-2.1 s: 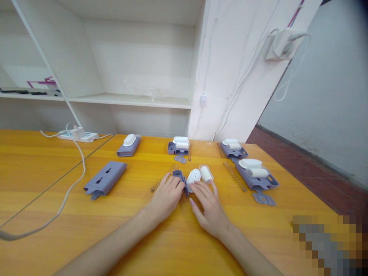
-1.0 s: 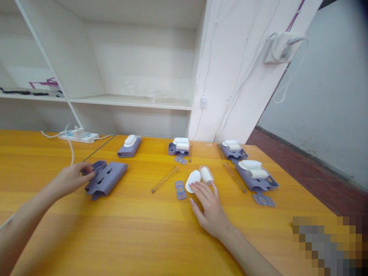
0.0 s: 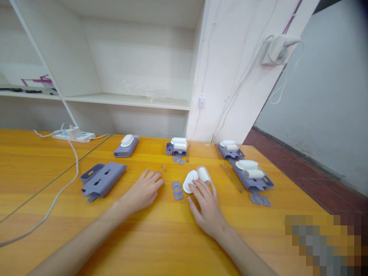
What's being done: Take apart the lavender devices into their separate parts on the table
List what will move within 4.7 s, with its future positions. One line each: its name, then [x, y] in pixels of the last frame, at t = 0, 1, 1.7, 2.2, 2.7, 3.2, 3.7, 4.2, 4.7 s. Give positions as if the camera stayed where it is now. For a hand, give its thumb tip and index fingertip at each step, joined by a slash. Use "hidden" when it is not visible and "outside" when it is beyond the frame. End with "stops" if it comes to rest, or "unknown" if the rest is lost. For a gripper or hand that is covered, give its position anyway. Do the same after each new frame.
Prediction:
metal coil spring: [154, 177] [122, 181] stops
flat slotted lavender plate: [178, 191] [166, 208] [117, 206] [92, 205] [96, 209] stops
white oval brush head: [190, 182] [190, 182] [190, 182] [190, 182] [165, 199] [159, 194] [130, 173] [116, 166] [115, 164]
white roller in clear cover: [204, 175] [204, 175] [204, 175] [204, 175] [204, 175] [204, 175] [204, 175] [204, 175] [197, 178]
left hand: [154, 188]/[165, 185] [171, 248]/[179, 219] unknown
right hand: [193, 200]/[189, 186] [192, 199]/[188, 186] [192, 199]/[188, 186] [192, 199]/[188, 186] [191, 215]/[184, 196] [193, 199]/[190, 185] [193, 199]/[190, 185] [195, 197]/[192, 183] [199, 194]/[197, 180]

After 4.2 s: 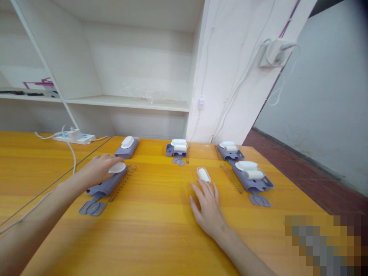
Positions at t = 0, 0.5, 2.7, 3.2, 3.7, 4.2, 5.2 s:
white roller in clear cover: [204, 176] [196, 179] hidden [99, 181] stops
lavender device housing: [127, 150] [127, 150] [131, 147] [136, 149] [150, 159] [161, 174] [182, 207]
white oval brush head: [128, 142] [128, 142] [128, 141] [137, 144] [149, 153] [159, 166] [183, 200]
left hand: [115, 165]/[123, 161] [130, 180]/[137, 167] [140, 155]/[134, 152] [157, 160]/[154, 153] [168, 176]/[166, 169] [179, 199]/[179, 194] [171, 209]/[170, 210]
right hand: [195, 198]/[191, 184] [199, 194]/[197, 181] [187, 211]/[182, 194] unknown

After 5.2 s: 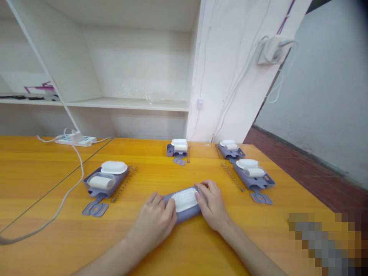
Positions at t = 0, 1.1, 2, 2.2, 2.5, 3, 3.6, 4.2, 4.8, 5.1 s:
lavender device housing: [184, 206] [188, 196] [180, 185] [182, 189] [182, 192] [179, 188] [177, 184] [178, 187] [181, 192] [179, 189]
white oval brush head: [185, 199] [186, 188] [178, 181] [181, 186] [181, 189] [177, 185] [174, 181] [176, 184] [179, 191] [179, 190]
white roller in clear cover: hidden [204, 198] [197, 184] [200, 189] [200, 193] [203, 191] [205, 183] [203, 190] [204, 184] [204, 184]
left hand: [173, 208]/[172, 209] [190, 209]/[183, 176] [182, 196]/[173, 170] [183, 203]/[177, 175] [182, 206]/[177, 176] [181, 204]/[173, 174] [179, 197]/[168, 171] [180, 201]/[171, 173] [189, 203]/[178, 177] [186, 194]/[178, 178]
right hand: [197, 193]/[194, 186] [194, 212]/[194, 182] [198, 198]/[204, 171] [195, 204]/[200, 174] [192, 206]/[198, 184] [194, 201]/[205, 189] [203, 191]/[209, 180] [197, 203]/[204, 172] [189, 206]/[192, 183] [188, 207]/[189, 185]

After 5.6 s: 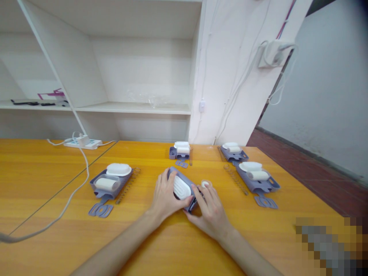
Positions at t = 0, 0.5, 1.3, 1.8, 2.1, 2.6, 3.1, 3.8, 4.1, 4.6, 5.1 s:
lavender device housing: [182, 189] [183, 190] [183, 189] [183, 191] [175, 200] [169, 217] [174, 207] [179, 195] [183, 190] [181, 191] [180, 194]
white oval brush head: [181, 188] [181, 190] [180, 185] [168, 170] [161, 166] [191, 188] [194, 187] stops
left hand: [189, 197]/[178, 172] [187, 197]/[179, 175] [187, 190]/[177, 177] [176, 172]/[166, 163] [168, 166]/[157, 159] [192, 192]/[190, 174] [185, 228]/[193, 194] [192, 185]/[182, 161] [184, 172]/[172, 165] [180, 176]/[165, 168] [186, 196]/[164, 174]
right hand: [190, 207]/[193, 186] [189, 209]/[192, 188] [190, 207]/[192, 185] [189, 208]/[193, 186] [188, 222]/[189, 194] [186, 238]/[184, 202] [194, 221]/[197, 192] [198, 210]/[202, 185] [189, 219]/[196, 187] [192, 213]/[193, 187] [190, 215]/[190, 189]

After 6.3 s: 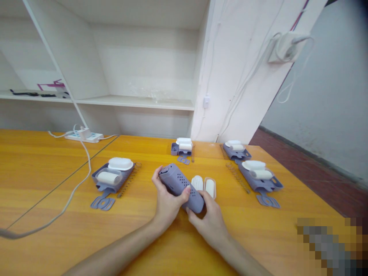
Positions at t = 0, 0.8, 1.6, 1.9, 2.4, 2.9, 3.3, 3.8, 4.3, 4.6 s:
lavender device housing: [181, 188] [183, 190] [183, 191] [183, 191] [183, 189] [177, 181] [167, 168] [148, 152] [164, 180] [166, 183]
lavender end cap: hidden hidden hidden hidden hidden [188, 208] [189, 206] [195, 198] stops
metal coil spring: hidden hidden hidden hidden hidden hidden [184, 197] [187, 177] [195, 173] [199, 170]
flat slotted lavender plate: hidden hidden hidden hidden hidden hidden hidden [178, 158] [190, 153] [202, 154]
left hand: [187, 186]/[163, 169] [189, 190]/[167, 170] [190, 193]/[169, 170] [189, 192]/[168, 169] [190, 189]/[171, 169] [184, 179]/[166, 164] [172, 166]/[154, 157] [154, 147]/[133, 141] [172, 177]/[160, 161] [174, 180]/[163, 165]
right hand: [192, 208]/[192, 196] [193, 209]/[193, 195] [192, 207]/[190, 192] [190, 207]/[189, 196] [191, 209]/[191, 201] [188, 214]/[187, 191] [189, 213]/[191, 188] [194, 203]/[201, 184] [198, 201]/[205, 188] [197, 203]/[203, 190]

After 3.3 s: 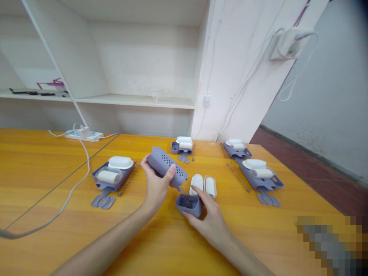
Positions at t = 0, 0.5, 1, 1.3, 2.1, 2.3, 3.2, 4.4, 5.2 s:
lavender device housing: [167, 167] [148, 151] [165, 179] [166, 182] stops
lavender end cap: [189, 205] [196, 197] [200, 196] [198, 196] [199, 198] [199, 197] [196, 196] [190, 198] [186, 176]
metal coil spring: [185, 196] [188, 176] [195, 172] [200, 169] [197, 175] [199, 177] [191, 182] [182, 160] [182, 154]
flat slotted lavender plate: hidden [178, 157] [190, 152] [203, 153] [198, 157] [201, 159] [185, 168] [191, 144] [193, 145]
left hand: [172, 165]/[154, 156] [154, 146]/[133, 140] [172, 176]/[160, 160] [175, 179]/[164, 164] stops
right hand: [190, 212]/[191, 187] [194, 202]/[201, 183] [198, 200]/[205, 187] [197, 202]/[204, 189] [197, 205]/[204, 190] [197, 205]/[205, 191] [196, 205]/[201, 191] [190, 205]/[193, 192] [186, 180]/[189, 175]

